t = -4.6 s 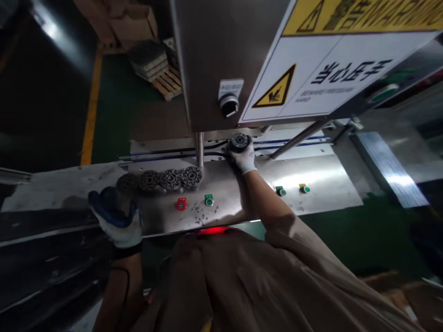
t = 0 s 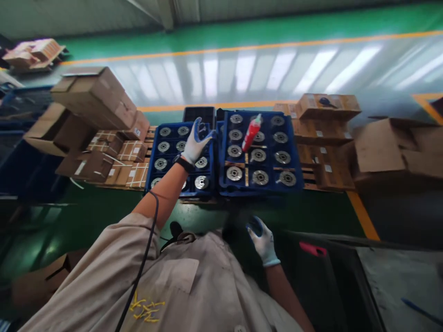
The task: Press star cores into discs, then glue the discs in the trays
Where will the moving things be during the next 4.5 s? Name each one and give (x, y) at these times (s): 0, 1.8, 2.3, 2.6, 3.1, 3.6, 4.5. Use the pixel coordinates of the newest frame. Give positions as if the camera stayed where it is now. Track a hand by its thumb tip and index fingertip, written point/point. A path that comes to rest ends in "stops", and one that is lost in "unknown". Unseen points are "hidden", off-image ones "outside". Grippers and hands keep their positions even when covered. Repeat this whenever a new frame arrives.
black compartment tray: (199, 114) hidden (182, 102) (161, 91) (144, 144) (146, 142) (134, 195)

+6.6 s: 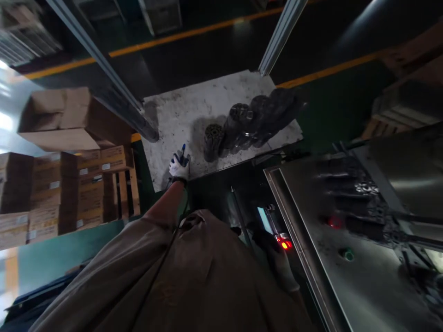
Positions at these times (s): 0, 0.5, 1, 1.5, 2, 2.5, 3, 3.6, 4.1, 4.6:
blue marker pen: (183, 151) (200, 161) (182, 163) (166, 134) (146, 125) (146, 131) (149, 133) (147, 132) (148, 135) (150, 137)
left hand: (187, 161)/(175, 155) (184, 172)/(189, 163) (140, 153)/(149, 132) (98, 56)/(80, 30) (108, 68)/(99, 46) (108, 68)/(101, 49) (108, 70)/(100, 48) (106, 68)/(101, 49) stops
right hand: (263, 238)/(259, 231) (220, 195)/(220, 189) (157, 146)/(155, 149) (125, 102)/(133, 107) (113, 86)/(117, 89) (114, 92)/(118, 94) (117, 96)/(122, 98) (122, 101)/(126, 101) (122, 105)/(126, 105) (130, 107)/(133, 109)

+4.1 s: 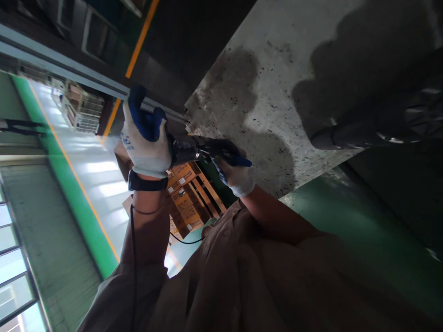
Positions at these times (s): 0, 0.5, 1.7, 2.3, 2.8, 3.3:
blue marker pen: (228, 158) (231, 157) (235, 153) (237, 158) (239, 154) hidden
left hand: (164, 116)/(146, 89) (163, 115)/(147, 90) (158, 120)/(144, 89) (155, 121)/(142, 89) (161, 119)/(146, 89) (163, 121)/(148, 89)
right hand: (208, 156)/(206, 147) (213, 149)/(212, 144) (219, 147)/(220, 143) (220, 154)/(220, 148) (224, 148)/(223, 145) unknown

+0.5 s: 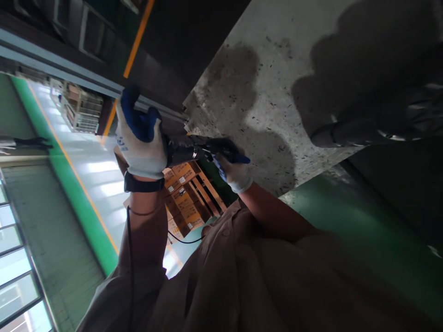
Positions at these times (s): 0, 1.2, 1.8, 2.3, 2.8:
blue marker pen: (228, 156) (233, 152) (235, 157) (237, 153) hidden
left hand: (157, 114)/(140, 88) (152, 120)/(137, 88) (150, 120)/(135, 87) (156, 118)/(139, 88) (157, 121)/(140, 87)
right hand: (210, 148)/(209, 143) (216, 146)/(217, 141) (218, 153)/(218, 147) (221, 147)/(221, 144) unknown

